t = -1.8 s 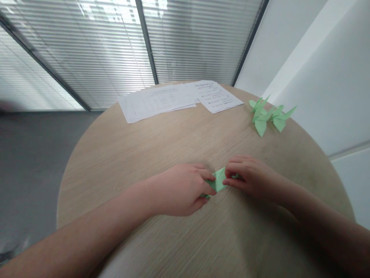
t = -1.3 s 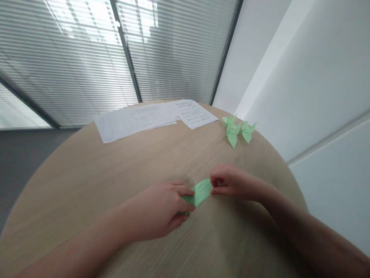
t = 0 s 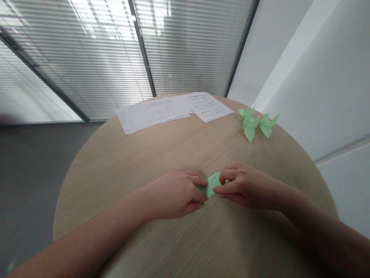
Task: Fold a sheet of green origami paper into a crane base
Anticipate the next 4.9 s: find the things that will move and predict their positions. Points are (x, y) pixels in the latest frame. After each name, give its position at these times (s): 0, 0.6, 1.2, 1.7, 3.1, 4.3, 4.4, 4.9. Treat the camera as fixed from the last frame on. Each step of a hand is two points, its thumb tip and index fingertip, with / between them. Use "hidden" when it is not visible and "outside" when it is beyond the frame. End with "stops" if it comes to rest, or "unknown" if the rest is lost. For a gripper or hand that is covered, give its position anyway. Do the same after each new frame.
green folded origami paper: (212, 185) (213, 186) (209, 187) (206, 190) (197, 163) (203, 166) stops
left hand: (203, 207)/(201, 208) (206, 210)/(204, 211) (201, 198)/(192, 201) (203, 186)/(199, 183) (197, 163)/(195, 169) (202, 169)/(197, 178) (202, 168)/(202, 177) (200, 168)/(200, 176)
right hand: (221, 193)/(219, 196) (227, 193)/(234, 202) (225, 193)/(231, 200) (215, 191)/(207, 178) (201, 165)/(202, 170) (202, 167)/(203, 169) (202, 167)/(202, 166) (201, 168)/(204, 172)

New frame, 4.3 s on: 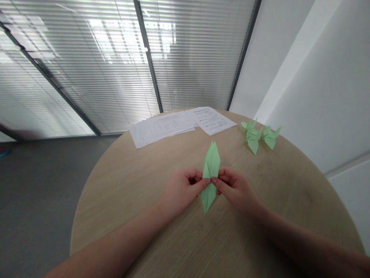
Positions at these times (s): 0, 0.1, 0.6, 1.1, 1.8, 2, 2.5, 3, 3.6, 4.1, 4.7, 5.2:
green folded origami paper: (210, 178) (212, 175) (212, 176) (215, 176) (212, 180) (211, 180) (207, 177) (209, 178) (208, 177) (208, 178) (212, 182) (209, 189)
left hand: (210, 181)/(205, 190) (210, 180)/(210, 189) (208, 180)/(208, 188) (209, 180)/(212, 190) (210, 177)/(208, 181) (212, 178)/(205, 178) (211, 176)/(203, 177) (213, 177)/(201, 179) (211, 175)/(210, 181) (208, 173)/(207, 181) (209, 177)/(207, 183) (207, 174)/(207, 182)
right hand: (210, 179)/(211, 181) (210, 179)/(210, 178) (209, 180)/(212, 184) (212, 179)/(215, 185) (212, 180)/(212, 181) (214, 177)/(223, 176) (214, 180)/(212, 181) (211, 183)/(211, 185) (212, 181)/(210, 182) (209, 181)/(209, 177) (209, 180)/(208, 185) (203, 187)/(204, 196)

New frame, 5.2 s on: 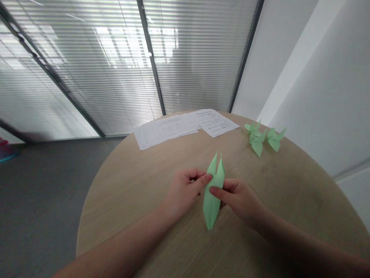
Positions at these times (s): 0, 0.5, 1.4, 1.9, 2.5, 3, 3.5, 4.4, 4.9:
green folded origami paper: (213, 192) (212, 198) (213, 206) (210, 214) (212, 210) (215, 208) (229, 187) (223, 178) (220, 177)
left hand: (212, 176)/(211, 184) (213, 176)/(212, 186) (226, 198)/(224, 198) (214, 177)/(208, 188) (202, 163)/(203, 158) (209, 175)/(210, 176) (204, 175)/(209, 174) (195, 170)/(198, 169) (220, 177)/(219, 183)
right hand: (207, 189)/(208, 199) (205, 195)/(206, 204) (205, 203)/(212, 214) (201, 213)/(209, 223) (204, 209)/(214, 218) (209, 210)/(223, 219) (228, 188)/(228, 192) (230, 179)/(226, 178) (228, 177)/(221, 172)

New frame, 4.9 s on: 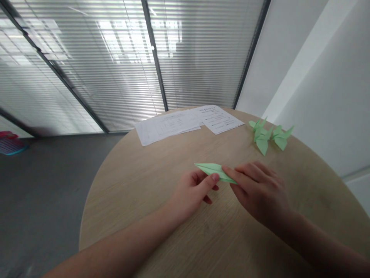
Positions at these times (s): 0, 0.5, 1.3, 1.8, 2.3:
green folded origami paper: (223, 175) (223, 190) (217, 208) (214, 217) (214, 209)
left hand: (222, 175)/(222, 181) (211, 170)/(210, 179) (216, 173)/(210, 180) (195, 151)/(194, 160) (214, 173)/(210, 181)
right hand: (231, 175)/(223, 170) (224, 181)/(223, 165) (209, 202)/(210, 205) (203, 207)/(207, 215) (206, 201)/(212, 209)

